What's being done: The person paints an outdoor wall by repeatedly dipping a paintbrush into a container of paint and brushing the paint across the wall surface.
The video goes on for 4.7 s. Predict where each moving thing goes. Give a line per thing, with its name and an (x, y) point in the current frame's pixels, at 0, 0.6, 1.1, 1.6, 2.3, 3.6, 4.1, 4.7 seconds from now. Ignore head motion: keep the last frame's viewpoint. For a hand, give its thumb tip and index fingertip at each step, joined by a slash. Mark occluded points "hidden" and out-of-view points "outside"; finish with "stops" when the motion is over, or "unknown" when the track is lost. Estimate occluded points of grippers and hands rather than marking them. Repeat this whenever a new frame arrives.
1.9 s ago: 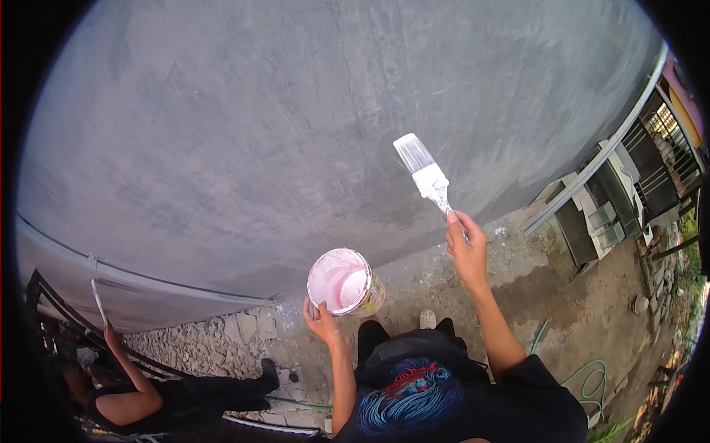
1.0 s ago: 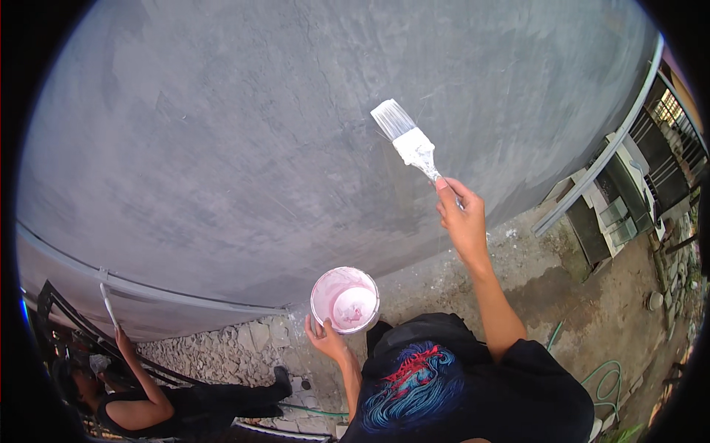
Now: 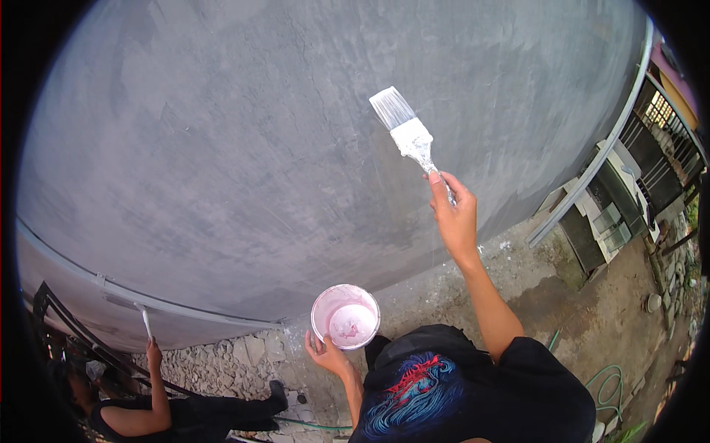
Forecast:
white paintbrush: (412, 137) (420, 171) (388, 125) (392, 179) (403, 242) (359, 150) (395, 232) (364, 185)
left hand: (327, 336)/(309, 331) (318, 339)/(302, 335) (325, 341)/(310, 336) (319, 340)/(303, 337) (319, 342)/(303, 339) stops
right hand: (433, 175)/(425, 183) (436, 191)/(429, 198) (412, 159)/(403, 171) (409, 202)/(405, 211) (410, 252)/(414, 257) (385, 187)/(378, 196) (405, 251)/(404, 261) (385, 213)/(384, 221)

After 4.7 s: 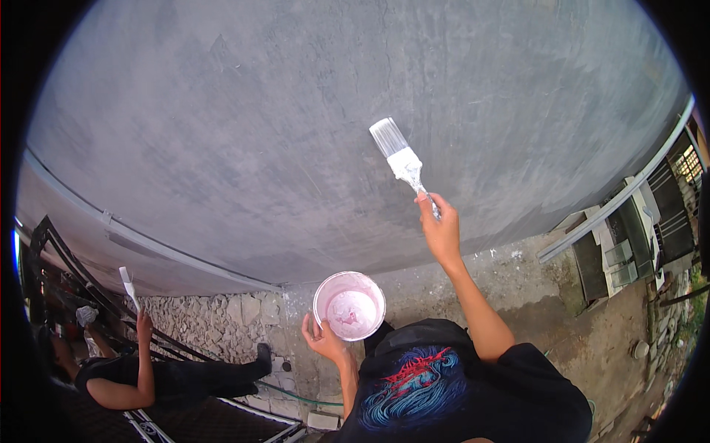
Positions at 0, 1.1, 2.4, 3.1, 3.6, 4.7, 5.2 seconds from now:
white paintbrush: (405, 164) (394, 215) (379, 192) (369, 185) (406, 172) (430, 238) (346, 317)
small paint bucket with yellow label: (349, 307) (343, 309) (342, 310) (341, 308) (342, 315) (346, 313) (296, 303)
left hand: (325, 320)/(307, 315) (320, 324)/(302, 318) (318, 325)/(301, 320) (317, 323)/(299, 318) (317, 330)/(301, 325) (316, 324)/(300, 318) (276, 317)/(260, 310)
right hand: (422, 196)/(417, 205) (404, 233)/(400, 243) (390, 218)/(393, 224) (382, 214)/(385, 219) (419, 207)/(412, 216) (434, 248)/(433, 258) (393, 333)/(379, 318)

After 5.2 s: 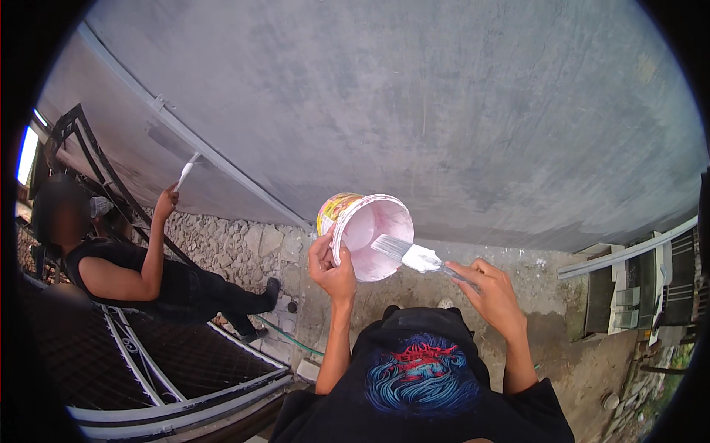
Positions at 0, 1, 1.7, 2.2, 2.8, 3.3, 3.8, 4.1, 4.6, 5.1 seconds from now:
white paintbrush: (420, 258) (418, 283) (491, 199) (488, 184) (487, 221) (512, 187) (509, 179) (479, 197) (491, 175) (468, 210)
small paint bucket with yellow label: (366, 234) (363, 253) (351, 287) (349, 284) (364, 265) (372, 261) (372, 263) stops
left hand: (340, 243)/(325, 231) (332, 258)/(324, 257) (335, 302)/(322, 300) (335, 298)/(324, 299) (348, 278)/(333, 274) (356, 276)/(341, 269) (356, 279)/(341, 271) (356, 281)/(339, 274) stops
right hand: (462, 285)/(453, 266) (444, 306)/(442, 304) (495, 225)/(488, 233) (496, 212)/(487, 224) (491, 236)/(486, 244) (516, 215)/(509, 222) (518, 211)/(507, 224) (484, 219)/(480, 229) (495, 208)/(484, 223) (471, 223)/(467, 236)

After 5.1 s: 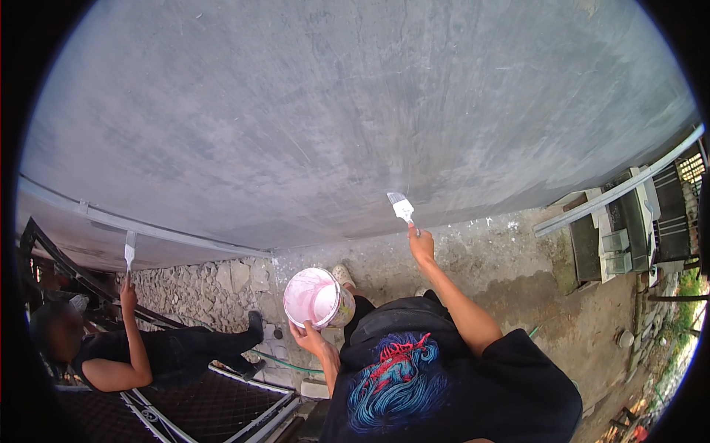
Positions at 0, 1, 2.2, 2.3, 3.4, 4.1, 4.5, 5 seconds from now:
white paintbrush: (404, 209) (394, 180) (409, 208) (406, 204) (360, 189) (279, 293) (270, 305) (305, 305)
small paint bucket with yellow label: (316, 299) (318, 297) (318, 307) (318, 309) (293, 282) (246, 272) (252, 273) (262, 271)
left hand: (307, 321)/(291, 316) (308, 321)/(291, 314) (308, 330)/(291, 322) (308, 332)/(290, 324) (268, 290)/(259, 274) (243, 298)/(228, 285) (243, 299)/(230, 285) (244, 285)/(233, 269)
right hand: (409, 224)/(410, 237) (403, 214)/(397, 231) (413, 220)/(413, 234) (410, 218)/(409, 233) (368, 239)/(367, 255) (292, 322)/(286, 304) (293, 332)/(282, 315) (334, 335)/(336, 330)

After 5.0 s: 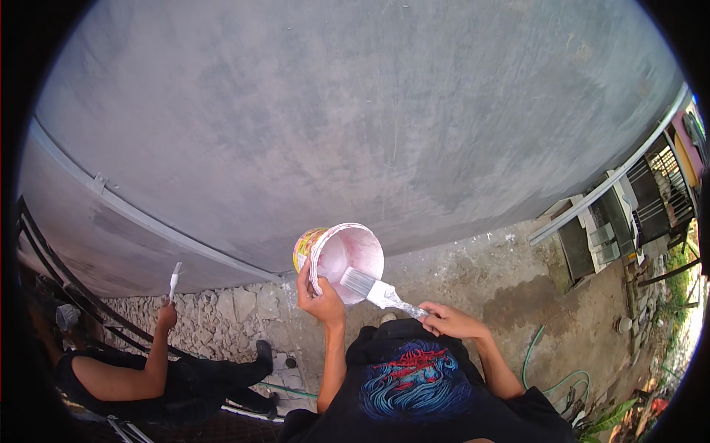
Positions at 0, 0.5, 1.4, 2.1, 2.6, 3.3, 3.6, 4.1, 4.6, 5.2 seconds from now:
white paintbrush: (383, 295) (420, 202) (415, 118) (400, 116) (388, 180) (392, 44) (378, 165) (366, 73) (375, 207) (367, 105)
small paint bucket with yellow label: (341, 261) (341, 261) (341, 278) (335, 282) (336, 285) (338, 286) (338, 285) (338, 285) (328, 295) (333, 292)
left hand: (316, 279)/(305, 261) (312, 274)/(302, 261) (315, 291)/(303, 278) (309, 295)/(298, 283) (311, 298)/(299, 286) (312, 299)/(300, 287) (311, 299)/(300, 286) (311, 299)/(300, 285) (304, 308)/(292, 296) (307, 305)/(295, 293)
right hand: (419, 317)/(414, 316) (442, 238)/(436, 249) (433, 154)/(424, 172) (417, 153)/(409, 172) (400, 202)/(398, 215) (418, 94)/(407, 119) (387, 193)/(385, 208) (393, 116)/(386, 143) (385, 219)/(389, 228) (416, 160)/(401, 127)

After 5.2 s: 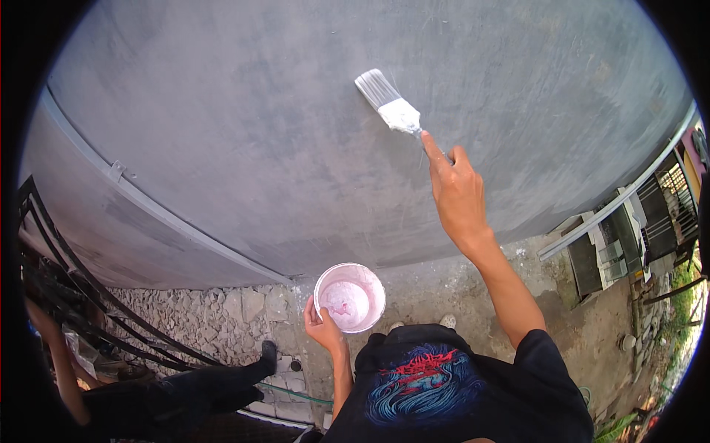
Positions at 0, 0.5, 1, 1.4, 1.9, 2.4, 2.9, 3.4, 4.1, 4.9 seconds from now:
white paintbrush: (401, 115) (419, 83) (410, 191) (413, 101) (446, 93) (439, 200) (478, 95) (477, 128) (449, 208) (486, 175)
small paint bucket with yellow label: (349, 298) (345, 293) (348, 296) (348, 294) (344, 295) (350, 296) (356, 296) (361, 289) (377, 288) (364, 295)
left hand: (323, 310)/(311, 297) (319, 305)/(308, 292) (321, 307)/(310, 295) (321, 306)/(310, 293) (318, 307)/(307, 294) (323, 306)/(313, 292) (328, 307)/(317, 293) (332, 298)/(322, 284) (349, 297)/(338, 283) (335, 305)/(325, 291)
right hand: (444, 172)/(432, 139) (453, 142)/(444, 114) (437, 206)/(424, 191) (455, 165)/(439, 128) (480, 146)/(470, 118) (463, 223)/(450, 204) (495, 165)/(491, 130) (501, 171)/(494, 147) (470, 228)/(460, 209) (509, 196)/(501, 179)

